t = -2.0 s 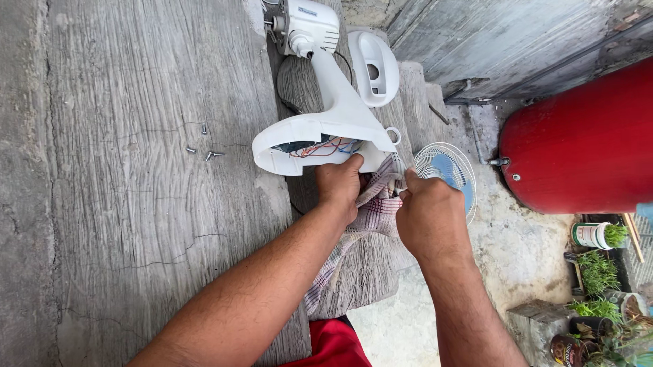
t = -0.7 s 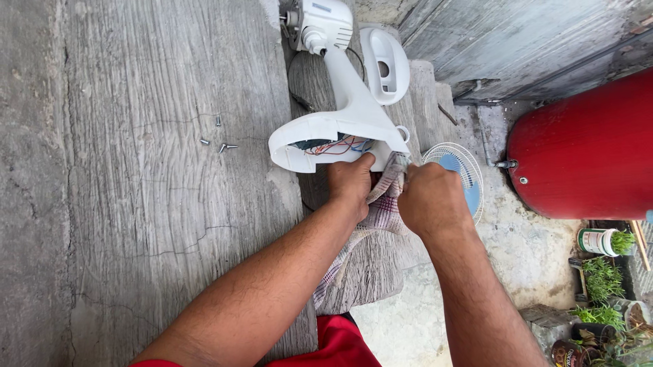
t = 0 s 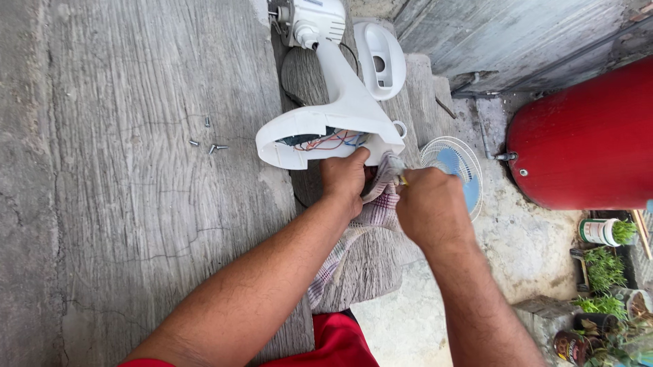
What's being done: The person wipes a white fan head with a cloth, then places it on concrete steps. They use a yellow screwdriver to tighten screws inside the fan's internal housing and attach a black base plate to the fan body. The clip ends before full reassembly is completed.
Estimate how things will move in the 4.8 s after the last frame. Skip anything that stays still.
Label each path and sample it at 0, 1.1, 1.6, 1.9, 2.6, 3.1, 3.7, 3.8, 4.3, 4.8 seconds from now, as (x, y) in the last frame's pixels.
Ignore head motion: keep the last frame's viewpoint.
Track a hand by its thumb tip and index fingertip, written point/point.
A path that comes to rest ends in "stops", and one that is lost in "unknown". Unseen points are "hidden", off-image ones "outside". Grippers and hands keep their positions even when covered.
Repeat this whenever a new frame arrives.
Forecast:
white fan body: (347, 100) (352, 99) (361, 97) (364, 98) (361, 100) (360, 92) (357, 94) (355, 95) (353, 99) (348, 99)
plaid cloth: (373, 212) (368, 220) (360, 239) (361, 243) (357, 243) (352, 233) (338, 258) (337, 259) (333, 252) (329, 252)
yellow screwdriver: (403, 179) (398, 201) (397, 206) (399, 202) (398, 216) (387, 216) (326, 201) (324, 193) (354, 217) (382, 240)
left hand: (366, 151)/(358, 142) (370, 149)/(357, 133) (344, 144)/(341, 139) (322, 147)/(321, 139) (306, 163)/(313, 154) (274, 140)/(269, 112) (278, 144)/(275, 120) (280, 145)/(277, 120) (286, 148)/(280, 123) (286, 149)/(279, 125)
right hand: (403, 190)/(405, 184) (398, 212)/(397, 199) (398, 210)/(391, 199) (402, 205)/(394, 194) (392, 191)/(387, 181) (378, 214)/(372, 210) (329, 211)/(325, 186) (324, 203)/(322, 183) (320, 182)/(316, 174) (324, 198)/(320, 187)

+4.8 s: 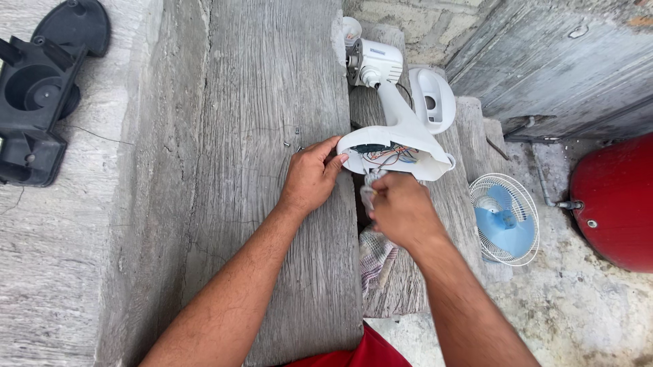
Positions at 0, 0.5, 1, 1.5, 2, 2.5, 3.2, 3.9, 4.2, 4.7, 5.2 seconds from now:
plaid cloth: (375, 243) (417, 230) (452, 246) (508, 309) (443, 274) (424, 275) (428, 235) (471, 253) (440, 247) (539, 228) (573, 271)
yellow screwdriver: (423, 239) (447, 262) (445, 260) (358, 178) (354, 180) (355, 183) (417, 281) (431, 226) (420, 234) (545, 256) (432, 223)
right hand: (375, 196)/(371, 189) (443, 260)/(438, 246) (447, 269)/(431, 246) (359, 188)/(359, 176) (357, 193)/(357, 183) (355, 189)/(357, 180) (420, 286)/(411, 264) (414, 236)/(442, 223) (404, 248)/(418, 241) (523, 244)/(529, 244) (411, 219)/(427, 212)

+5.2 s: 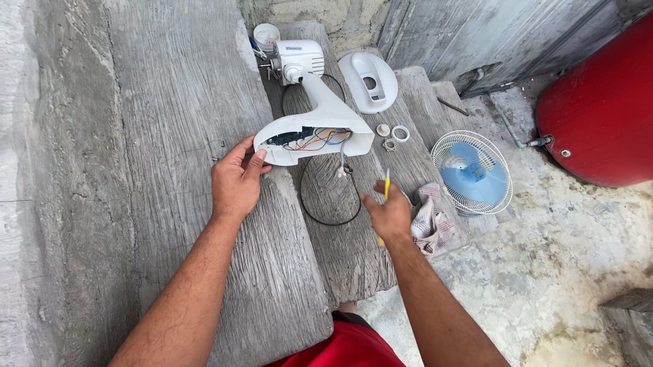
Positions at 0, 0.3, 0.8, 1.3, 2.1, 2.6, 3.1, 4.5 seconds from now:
white fan body: (323, 103) (323, 104) (326, 102) (325, 104) (297, 99) (305, 101) (308, 98) (305, 95)
yellow screwdriver: (386, 196) (361, 169) (384, 170) (379, 146) (350, 139) (355, 144) (365, 156) (365, 158)
black base plate: outside outside outside outside outside (228, 144) (286, 165) (284, 162)
left hand: (262, 152)/(260, 135) (260, 152)/(258, 135) (260, 152)/(259, 137) (260, 152)/(258, 137) outside (230, 164)/(196, 124) (275, 170)/(275, 162) (272, 169)/(276, 150)
right hand: (364, 198)/(380, 187) (336, 185)/(360, 164) (356, 170)/(367, 166) (350, 153)/(368, 152) (323, 147)/(344, 153) (330, 152)/(343, 158) (343, 153)/(345, 151) (343, 168)/(339, 149)

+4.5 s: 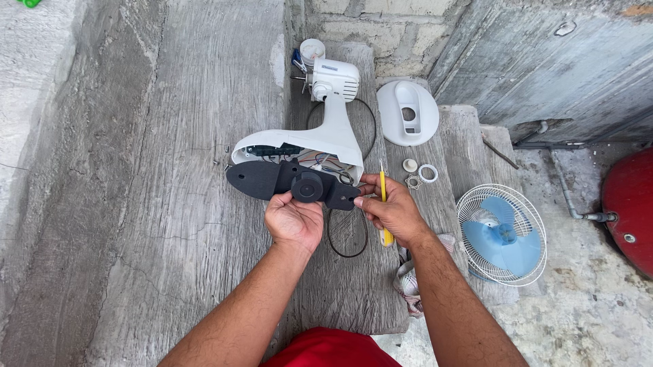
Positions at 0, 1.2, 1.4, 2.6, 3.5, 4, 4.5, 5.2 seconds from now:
yellow screwdriver: (384, 196) (384, 196) (384, 194) (382, 194) (378, 192) (375, 185) (369, 187) (369, 185)
black base plate: (298, 185) (294, 183) (293, 183) (294, 183) (291, 172) (292, 170) (287, 173) (284, 175)
left hand: (287, 188)/(296, 171) (306, 170)/(298, 167) (305, 171)/(297, 169) (306, 174)/(303, 170) (302, 152)/(303, 160) (301, 153)/(296, 162) (298, 157)/(293, 167) (297, 159)/(291, 168)
right hand: (358, 202)/(359, 181) (356, 206)/(358, 180) (359, 201)/(359, 178) (363, 200)/(356, 179) (357, 197)/(356, 178) (345, 201)/(356, 174) stops

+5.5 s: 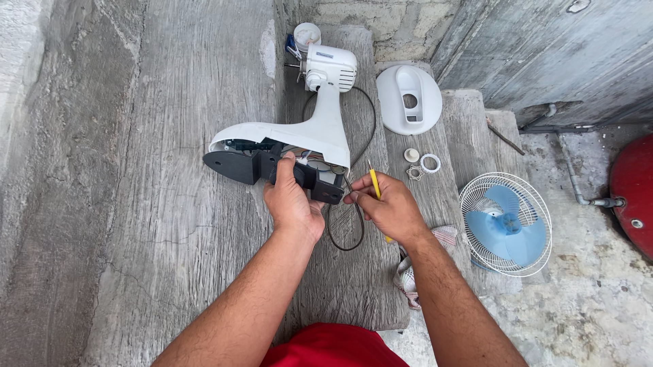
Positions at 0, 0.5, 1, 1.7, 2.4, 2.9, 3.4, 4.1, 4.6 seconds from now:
white fan body: (325, 115) (325, 115) (325, 115) (325, 115) (336, 119) (340, 122) (338, 121) (337, 121) (332, 121)
yellow screwdriver: (377, 189) (366, 181) (368, 180) (374, 175) (384, 170) (384, 171) (382, 167) (383, 167) (374, 166)
black base plate: (276, 170) (279, 167) (280, 165) (288, 163) (290, 161) (293, 163) (291, 166) (289, 164) (296, 163)
left hand: (288, 155)/(284, 162) (294, 152)/(287, 160) (303, 147)/(285, 159) (283, 181)/(204, 129) (333, 186)/(352, 158) (330, 190)/(353, 162) (334, 195)/(356, 162) (332, 191)/(348, 156) (278, 175)/(236, 126)
right hand: (356, 193)/(353, 187) (348, 193)/(353, 177) (343, 195)/(350, 174) (354, 190)/(357, 173) (366, 186)/(367, 176) (367, 183)/(369, 174) (366, 180)/(366, 170) (362, 182)/(370, 167) (350, 177)/(367, 163)

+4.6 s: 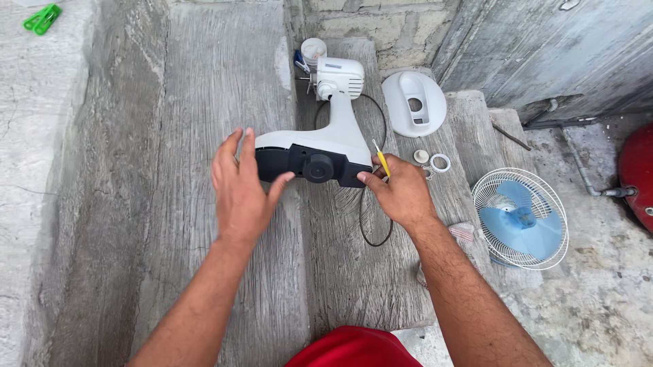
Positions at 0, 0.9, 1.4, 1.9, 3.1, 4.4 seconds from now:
white fan body: (340, 124) (324, 85) (316, 57) (321, 48) (308, 62) (296, 58)
yellow screwdriver: (383, 163) (356, 132) (365, 99) (365, 83) (387, 85) (293, 68)
black base plate: (308, 166) (305, 116) (308, 86) (311, 69) (319, 59) (305, 61)
left hand: (293, 178)/(252, 134) (267, 102)/(268, 82) (277, 121)/(266, 47) (281, 104)/(266, 27) (281, 86)/(284, 20) (279, 88)/(284, 30)
right hand: (360, 175)/(375, 161) (342, 158)/(367, 102) (353, 119)/(371, 64) (355, 102)/(372, 44) (367, 101)/(384, 46) (281, 98)/(296, 22)

